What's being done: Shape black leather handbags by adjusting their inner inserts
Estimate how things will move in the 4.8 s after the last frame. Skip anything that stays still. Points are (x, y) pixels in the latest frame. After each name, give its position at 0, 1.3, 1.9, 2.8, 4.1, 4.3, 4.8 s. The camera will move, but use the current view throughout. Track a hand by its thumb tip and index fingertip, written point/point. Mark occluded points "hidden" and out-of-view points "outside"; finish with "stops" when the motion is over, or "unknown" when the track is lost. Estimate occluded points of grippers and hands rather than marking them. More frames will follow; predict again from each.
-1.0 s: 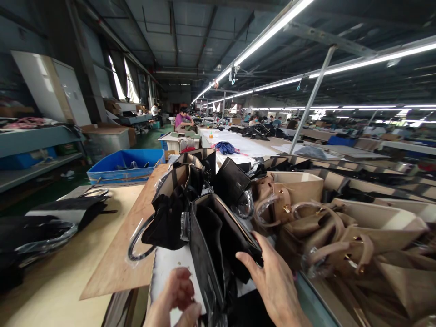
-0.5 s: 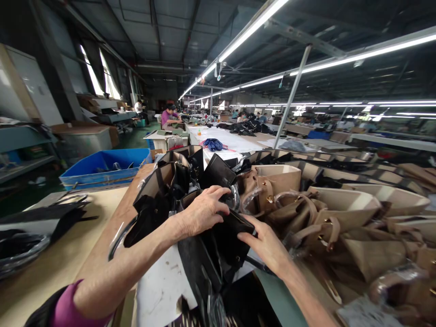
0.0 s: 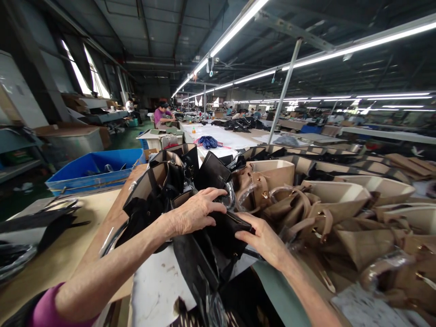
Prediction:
black leather handbag: (211, 247) (212, 247) (209, 242) (208, 241) (207, 240) stops
left hand: (214, 224)/(226, 217) (202, 208)/(201, 211) (201, 203)/(200, 206) (199, 201)/(200, 202) (193, 209)/(194, 193) (185, 209)/(190, 199) (187, 201)/(194, 201)
right hand: (239, 234)/(227, 215) (245, 232)/(238, 209) (239, 219)/(238, 214) (239, 215)/(239, 217) (212, 201)/(218, 209) (212, 201)/(219, 211) (200, 197)/(204, 201)

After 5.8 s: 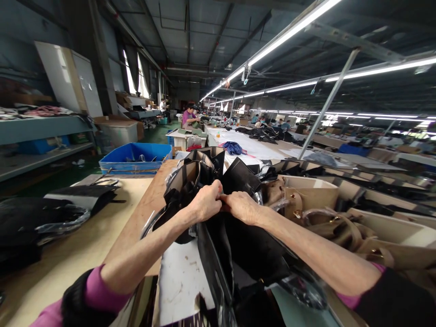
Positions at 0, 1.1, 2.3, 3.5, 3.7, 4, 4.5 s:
black leather handbag: (238, 253) (234, 250) (224, 254) (227, 252) stops
left hand: (218, 202)/(223, 193) (199, 247)/(204, 247) (205, 244)/(210, 232) (212, 226)/(215, 224) (212, 226)/(215, 228) (211, 224)/(216, 229) (214, 228)/(219, 233)
right hand: (222, 206)/(223, 202) (275, 221)/(277, 225) (242, 256)/(231, 236) (245, 223)/(246, 233) (245, 223)/(247, 231) (251, 221)/(246, 216) (248, 216)/(241, 212)

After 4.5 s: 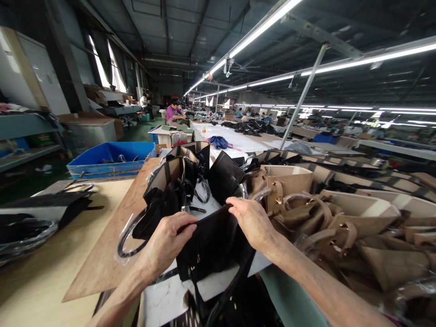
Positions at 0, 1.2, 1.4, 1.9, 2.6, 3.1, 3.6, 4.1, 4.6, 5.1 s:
black leather handbag: (213, 245) (213, 249) (219, 250) (203, 263) (207, 250) (205, 253) (206, 253) (204, 252) (200, 251) (201, 250)
left hand: (196, 225)/(201, 229) (229, 222)/(234, 220) (229, 227)/(249, 220) (207, 233)/(222, 232) (202, 215)/(216, 209) (213, 218)/(224, 215) (217, 212)/(218, 216) (217, 211)/(225, 209) (219, 210)/(223, 213) (221, 210)/(222, 215)
right hand: (231, 207)/(224, 205) (247, 236)/(259, 199) (262, 254)/(258, 226) (249, 218)/(250, 224) (244, 219)/(246, 225) (245, 221)/(246, 226) (245, 220)/(247, 226) (241, 224)/(243, 227) (232, 214)/(233, 222) (228, 211)/(230, 218)

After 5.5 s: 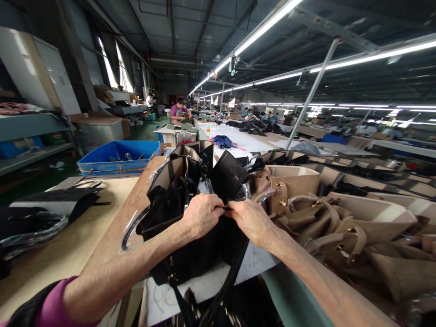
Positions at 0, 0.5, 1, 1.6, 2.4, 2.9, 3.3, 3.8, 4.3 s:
black leather handbag: (201, 250) (198, 250) (200, 253) (235, 324) (236, 249) (228, 247) (228, 265) (231, 263) (229, 258)
left hand: (221, 209)/(224, 215) (206, 215)/(202, 226) (188, 225)/(183, 240) (193, 279)/(201, 287) (202, 235)/(196, 206) (195, 210)/(189, 219) (202, 209)/(201, 217) (204, 214)/(215, 217) (214, 208)/(212, 214)
right hand: (228, 211)/(229, 216) (223, 210)/(226, 217) (222, 212)/(223, 220) (209, 268)/(206, 277) (295, 227)/(280, 215) unknown

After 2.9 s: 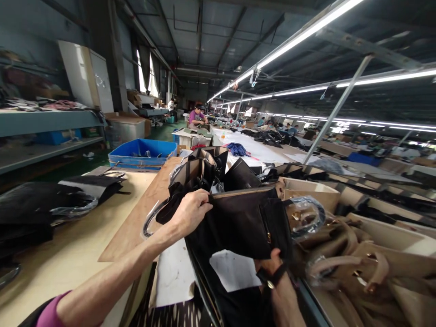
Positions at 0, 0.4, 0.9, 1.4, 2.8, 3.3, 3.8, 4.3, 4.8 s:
black leather handbag: (238, 243) (238, 260) (240, 259) (238, 255) (236, 248) (233, 248) stops
left hand: (211, 206)/(205, 213) (217, 206)/(215, 213) (218, 211)/(228, 216) (227, 208)/(226, 213) (228, 205)/(226, 211) (224, 204)/(221, 210) (224, 205)/(222, 211) (224, 206)/(221, 212) (225, 208)/(223, 213)

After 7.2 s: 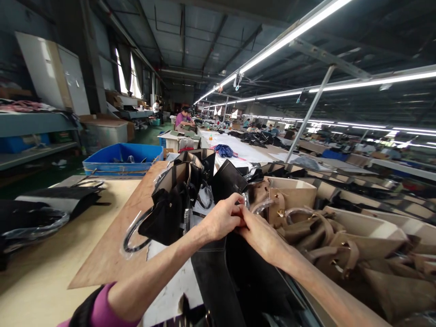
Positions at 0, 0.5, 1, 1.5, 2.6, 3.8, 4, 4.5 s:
black leather handbag: (238, 277) (243, 285) (234, 263) (235, 277) (221, 278) (228, 277) (227, 279) (227, 274)
left hand: (243, 223)/(246, 206) (220, 299)/(210, 256) (207, 268)/(207, 241) (191, 251)/(196, 247) (191, 238)/(194, 237) (216, 225)/(218, 230) (224, 221)/(226, 225) (222, 220)/(222, 225)
right hand: (242, 226)/(235, 214) (255, 217)/(241, 214) (261, 220)/(257, 220) (265, 231)/(257, 222) (232, 225)/(231, 229) (231, 219)/(233, 226) (238, 224)/(239, 223) (253, 229)/(248, 231)

